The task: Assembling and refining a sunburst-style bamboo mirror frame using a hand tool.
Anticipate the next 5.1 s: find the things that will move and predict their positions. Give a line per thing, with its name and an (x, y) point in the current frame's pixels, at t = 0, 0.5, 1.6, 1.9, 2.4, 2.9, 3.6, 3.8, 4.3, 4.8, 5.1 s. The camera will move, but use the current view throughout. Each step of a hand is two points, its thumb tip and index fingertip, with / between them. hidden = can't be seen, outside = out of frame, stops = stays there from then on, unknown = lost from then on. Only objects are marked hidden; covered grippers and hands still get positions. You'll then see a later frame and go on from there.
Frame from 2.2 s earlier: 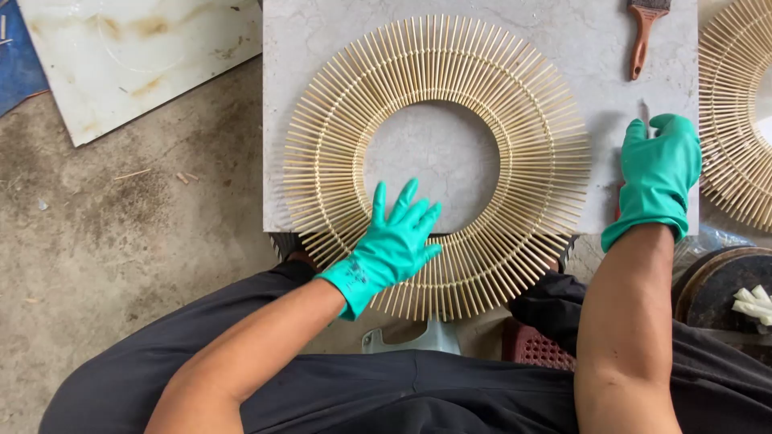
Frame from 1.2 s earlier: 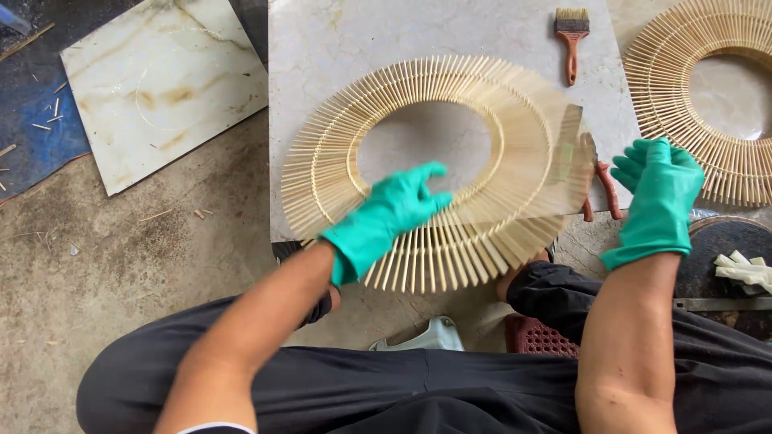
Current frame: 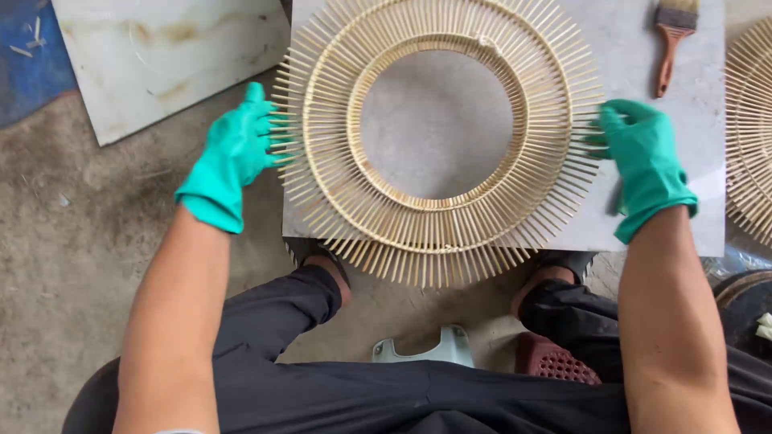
sunburst bamboo mirror frame: (437, 125) (434, 115) (444, 109) (446, 118) (442, 97) (435, 92) (442, 90) (445, 94) (445, 83) (455, 80) (454, 85)
left hand: (255, 84)/(283, 105) (344, 84)/(331, 71) (368, 67)/(365, 52) (380, 97)/(372, 72) (359, 104)/(351, 91) (376, 123)/(349, 75) (373, 62)/(359, 39) (385, 69)/(377, 50) (371, 51)/(364, 26) (391, 59)/(392, 36) (379, 85)/(376, 50)
right hand: (607, 112)/(603, 107) (531, 44)/(545, 64) (504, 13)/(512, 33) (509, 132)/(528, 161) (559, 55)/(566, 81) (417, 39)/(448, 26) (513, 46)/(545, 69) (503, 111)/(521, 139) (530, 100)/(543, 132) (535, 86)/(543, 115) (507, 126)/(522, 152)

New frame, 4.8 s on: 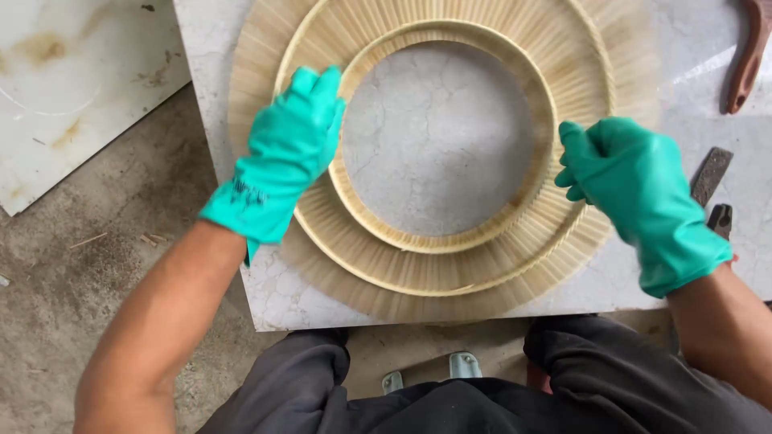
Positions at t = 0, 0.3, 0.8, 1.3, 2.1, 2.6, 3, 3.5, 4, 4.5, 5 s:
sunburst bamboo mirror frame: (440, 137) (440, 140) (439, 148) (437, 151) (431, 155) (419, 159) (424, 142) (554, 192) (454, 220) (442, 186) (423, 177)
left hand: (345, 110)/(342, 77) (336, 142)/(322, 95) (346, 118)/(327, 73) (339, 168)/(311, 120) (339, 155)/(307, 112) (338, 177)/(312, 131) (395, 253)/(409, 233) (434, 258)/(441, 218) unknown
right hand: (557, 149)/(565, 177) (517, 198)/(537, 224) (517, 203)/(535, 225) (537, 173)/(556, 198) (395, 52)/(450, 43) (445, 31)/(491, 28) (708, 123)/(687, 138) outside/(712, 105) (658, 183)/(606, 180) (656, 180)/(627, 175) (646, 165)/(614, 165)

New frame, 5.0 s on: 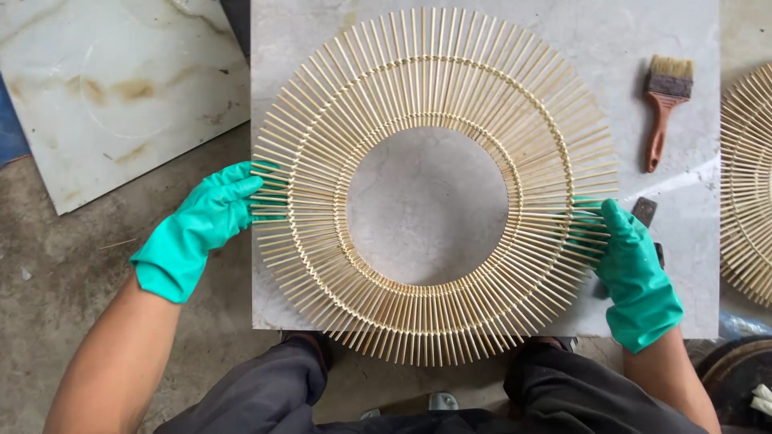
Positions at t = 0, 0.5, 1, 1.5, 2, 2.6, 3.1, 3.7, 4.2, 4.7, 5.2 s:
sunburst bamboo mirror frame: (428, 200) (459, 193) (518, 144) (487, 162) (438, 204) (448, 206) (443, 195) (454, 222) (457, 246) (458, 213) (460, 222)
left hand: (253, 180)/(271, 168) (246, 183)/(254, 162) (159, 177)/(160, 142) (139, 242)/(136, 204) (282, 253)/(286, 240) (378, 264)/(389, 239) (392, 269)/(398, 249) (323, 146)/(286, 119) (298, 207)/(305, 198) (241, 252)/(250, 233) (229, 271)/(236, 251)
right hand: (611, 207)/(587, 208) (681, 217)/(650, 216) outside outside (616, 95)/(588, 116) (525, 219)/(539, 205) (453, 256)/(459, 237) (603, 313)/(584, 315) (615, 302)/(604, 297) (683, 251)/(672, 243) (725, 270)/(720, 256)

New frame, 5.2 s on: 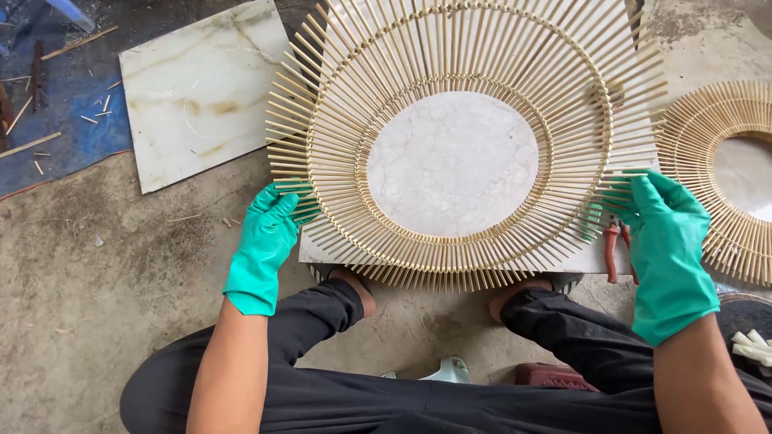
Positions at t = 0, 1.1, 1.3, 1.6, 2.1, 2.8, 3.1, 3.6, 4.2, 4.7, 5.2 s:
sunburst bamboo mirror frame: (454, 154) (450, 184) (447, 183) (436, 197) (428, 195) (433, 205) (428, 198) stops
green-handled metal scraper: (595, 211) (595, 211) (595, 211) (595, 211) (595, 211) (595, 211) (595, 211) (595, 211) (589, 214) (578, 180) (457, 245)
left hand: (291, 196)/(296, 183) (317, 197)/(324, 188) (319, 186)/(328, 181) (303, 139)/(297, 139) (404, 81)/(411, 74) (411, 86)/(413, 82) (397, 90)/(397, 67) (406, 157)/(398, 132) (414, 153)/(409, 129) (390, 177)/(376, 134) (411, 147)/(400, 117)
right hand: (641, 180)/(638, 174) (610, 197)/(606, 195) (597, 189)/(591, 190) (611, 186)/(615, 188) (412, 141)/(404, 157) (416, 136)/(405, 152) (443, 147)/(441, 161) (562, 188)/(592, 201) (580, 205)/(606, 216) (544, 195)/(556, 196) (449, 237)/(458, 240)

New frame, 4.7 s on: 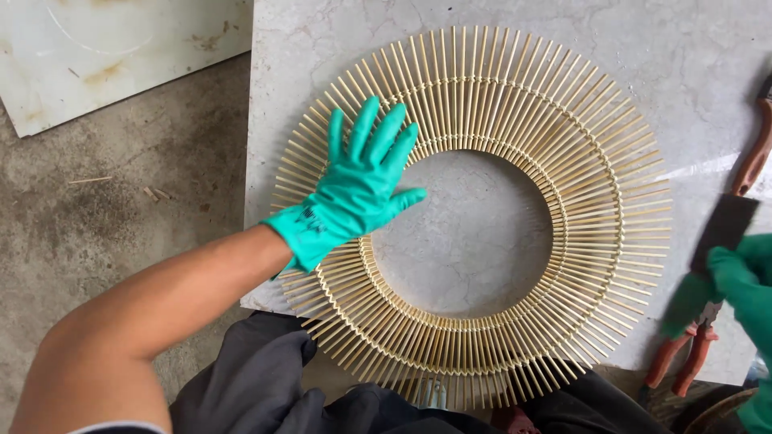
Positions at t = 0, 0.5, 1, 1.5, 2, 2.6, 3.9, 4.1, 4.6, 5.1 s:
green-handled metal scraper: (709, 265) (501, 327) (505, 319) (516, 226) (503, 196) (493, 193) (494, 196) (494, 193) (496, 193) (498, 203)
left hand: (418, 196)/(406, 123) (460, 149)/(451, 94) (461, 144)/(459, 78) (445, 157)/(444, 82) (445, 168)/(457, 102) (447, 169)/(457, 103) (445, 171)/(453, 108) (448, 169)/(455, 106) (448, 165)/(456, 103) (491, 47)/outside
right hand: (642, 266)/(654, 260) (491, 310)/(501, 308) (494, 306)/(490, 298) (500, 204)/(494, 217) (492, 165)/(482, 180) (482, 164)/(474, 177) (485, 163)/(472, 178) (486, 162)/(474, 175) (490, 161)/(476, 175) (490, 169)/(475, 184)

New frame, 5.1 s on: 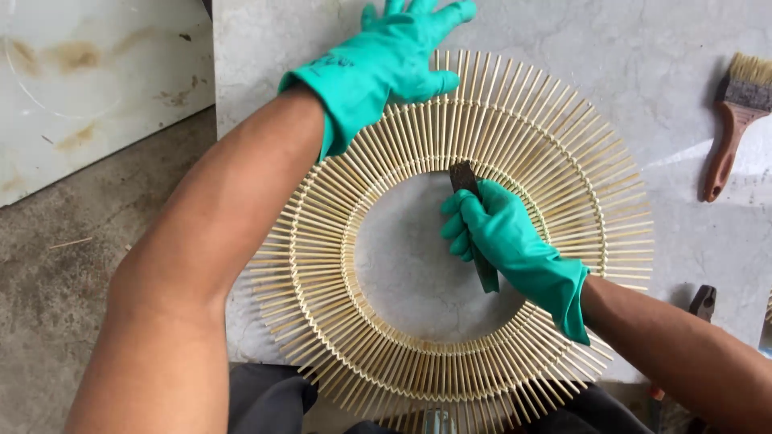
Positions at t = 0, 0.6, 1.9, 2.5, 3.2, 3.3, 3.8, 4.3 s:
green-handled metal scraper: (475, 227) (472, 220) (478, 216) (476, 223) (477, 214) (477, 219) (475, 163) (472, 165)
left hand: (451, 74)/outside (437, 78)/(445, 31) (453, 44)/(444, 34) (432, 199)/(423, 128) (425, 204)/(428, 148) (425, 204)/(426, 149) (415, 209)/(418, 156) (417, 207)/(421, 158)
right hand: (465, 193)/(452, 209) (460, 192)/(448, 206) (467, 185)/(455, 199) (463, 189)/(451, 205) (461, 182)/(453, 198) (461, 184)/(453, 202) (455, 125)/(449, 150) (450, 127)/(444, 155)

